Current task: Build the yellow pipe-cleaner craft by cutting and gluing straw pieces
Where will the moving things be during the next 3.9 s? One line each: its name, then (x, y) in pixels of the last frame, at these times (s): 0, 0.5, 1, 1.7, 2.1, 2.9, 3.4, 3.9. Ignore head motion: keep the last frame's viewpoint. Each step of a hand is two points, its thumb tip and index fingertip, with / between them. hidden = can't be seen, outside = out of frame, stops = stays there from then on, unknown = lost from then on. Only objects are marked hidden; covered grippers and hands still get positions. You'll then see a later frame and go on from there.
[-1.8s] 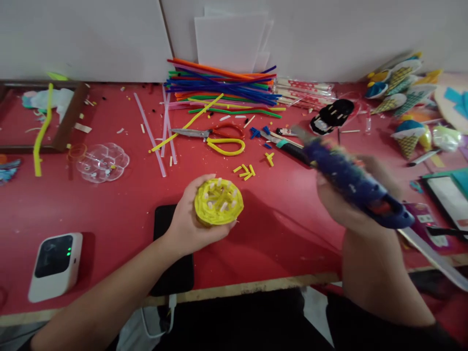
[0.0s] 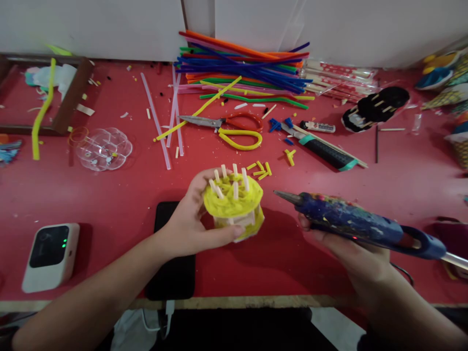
yellow pipe-cleaner craft with sticks: (234, 204) (233, 190) (234, 189) (235, 189) (234, 189) (239, 189) (237, 200) (231, 196)
blue hot glue gun: (358, 223) (357, 219) (356, 216) (339, 217) (339, 217) (334, 222) (330, 231) (326, 228)
left hand: (241, 229)/(230, 178) (226, 208)/(229, 173) (231, 212)/(241, 184) (232, 204)/(227, 207) (231, 205)/(226, 213) (236, 205)/(227, 165) (241, 217)/(236, 167) (252, 236)/(228, 164)

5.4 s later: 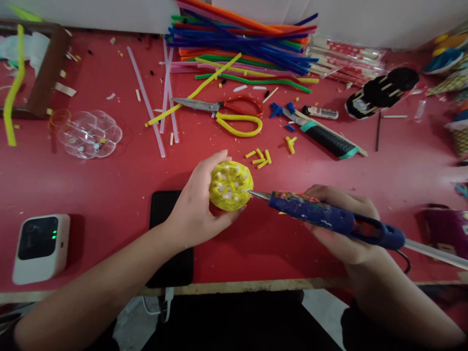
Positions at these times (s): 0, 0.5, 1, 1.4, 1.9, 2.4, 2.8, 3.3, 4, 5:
blue hot glue gun: (329, 217) (329, 219) (330, 220) (337, 218) (336, 213) (335, 213) (336, 215) (337, 215) (330, 217) (370, 226)
left hand: (243, 209)/(230, 155) (242, 210)/(229, 155) (243, 209)/(229, 154) (231, 211)/(232, 156) (227, 214)/(237, 163) (228, 214)/(235, 161) (228, 213)/(239, 164) (229, 213)/(240, 164) (227, 213)/(232, 159) (201, 191)/(193, 155)
right hand: (308, 219)/(306, 215) (310, 219)/(309, 216) (309, 219)/(304, 214) (313, 218)/(311, 211) (315, 217)/(311, 211) (314, 217)/(312, 212) (314, 217)/(312, 213) (314, 218)/(312, 211) (316, 215)/(314, 207) (315, 158)/(306, 161)

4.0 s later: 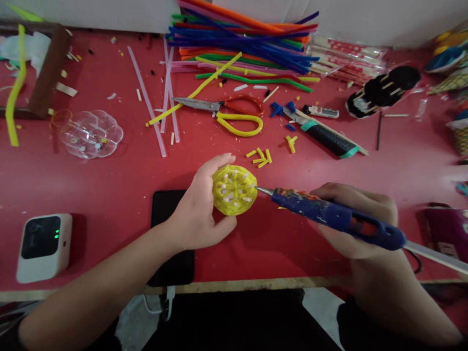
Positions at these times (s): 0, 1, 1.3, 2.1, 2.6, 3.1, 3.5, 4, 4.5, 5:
yellow pipe-cleaner craft with sticks: (234, 189) (237, 184) (237, 184) (237, 184) (237, 184) (237, 184) (237, 184) (235, 177) (237, 175) (243, 181)
blue hot glue gun: (331, 215) (369, 226) stops
short yellow straw piece: hidden hidden hidden (256, 178) (250, 186) (265, 191) (288, 165) (282, 181) (292, 182) (305, 169)
left hand: (229, 212)/(234, 159) (202, 190)/(194, 155) (197, 177)/(201, 164) (244, 210)/(227, 161) (271, 221)/(231, 174) (291, 226)/(231, 178) (248, 214)/(226, 193) (243, 228)/(246, 209) (235, 223)/(242, 199) (233, 216)/(234, 207)
right hand: (317, 214)/(314, 206) (315, 157)/(307, 160) (265, 161)/(260, 162) (267, 178)/(264, 187) (254, 188)/(266, 201) (268, 188)/(272, 193) (287, 175)/(298, 182) (285, 191)/(289, 194) (293, 191)/(294, 195) (299, 180)/(298, 184)

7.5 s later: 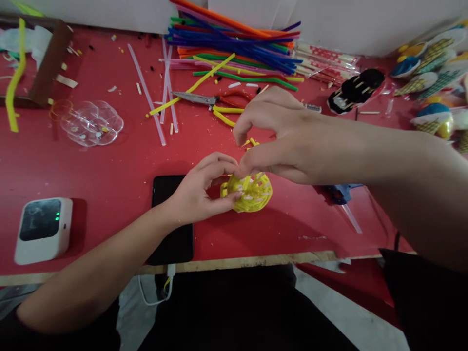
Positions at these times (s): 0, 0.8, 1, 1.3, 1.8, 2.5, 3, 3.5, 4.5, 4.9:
yellow pipe-cleaner craft with sticks: (247, 191) (248, 192) (247, 192) (248, 190) (245, 180) stops
right hand: (249, 167)/(247, 182) (239, 160)/(239, 163) (237, 160)/(237, 159) (255, 156)/(250, 170) (257, 188)/(246, 180) (247, 186)/(240, 175) (245, 188)/(235, 173) (246, 187)/(236, 178) (249, 180)/(241, 175) (241, 179)/(238, 173)

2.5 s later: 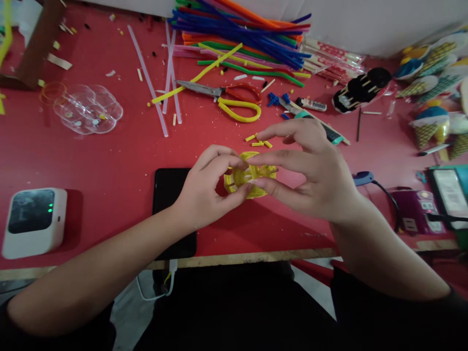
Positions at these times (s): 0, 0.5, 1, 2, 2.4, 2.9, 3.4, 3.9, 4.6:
right hand: (254, 180)/(248, 168) (253, 182)/(244, 166) (253, 181)/(244, 170) (258, 173)/(250, 168) (249, 172)/(245, 166) (247, 170)/(243, 167) (255, 169)/(249, 165) (252, 180)/(247, 171) (258, 178)/(247, 165)

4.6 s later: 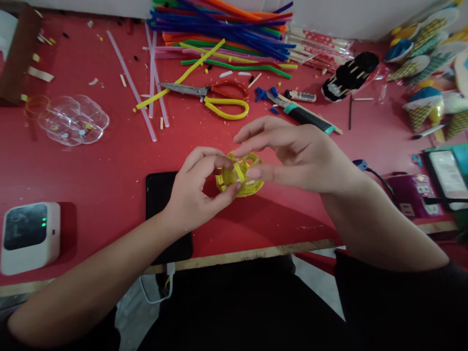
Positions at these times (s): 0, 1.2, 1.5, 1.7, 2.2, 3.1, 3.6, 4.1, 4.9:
yellow pipe-cleaner craft with sticks: (240, 175) (228, 163) (227, 160) (227, 159) (228, 164) (230, 174) stops
blue hot glue gun: (358, 166) (358, 166) (358, 166) (358, 166) (358, 166) (358, 166) (358, 166) (331, 174) (353, 199)
short yellow straw piece: (239, 173) (227, 162) (229, 160) (227, 159) (223, 162) (223, 168) stops
left hand: (237, 182)/(232, 172) (239, 181)/(220, 150) (237, 182)/(218, 140) (234, 179)/(208, 138) (220, 179)/(213, 135) (233, 186)/(230, 157) (234, 187)/(230, 158) (229, 191)/(215, 153) (230, 191)/(227, 158)
right hand: (244, 178)/(233, 166) (247, 188)/(245, 161) (252, 167)/(253, 147) (244, 173)/(248, 151) (244, 174)/(246, 168) (243, 185)/(237, 188) (277, 170)/(284, 151) (344, 178)/(336, 159) (322, 206)/(305, 192)

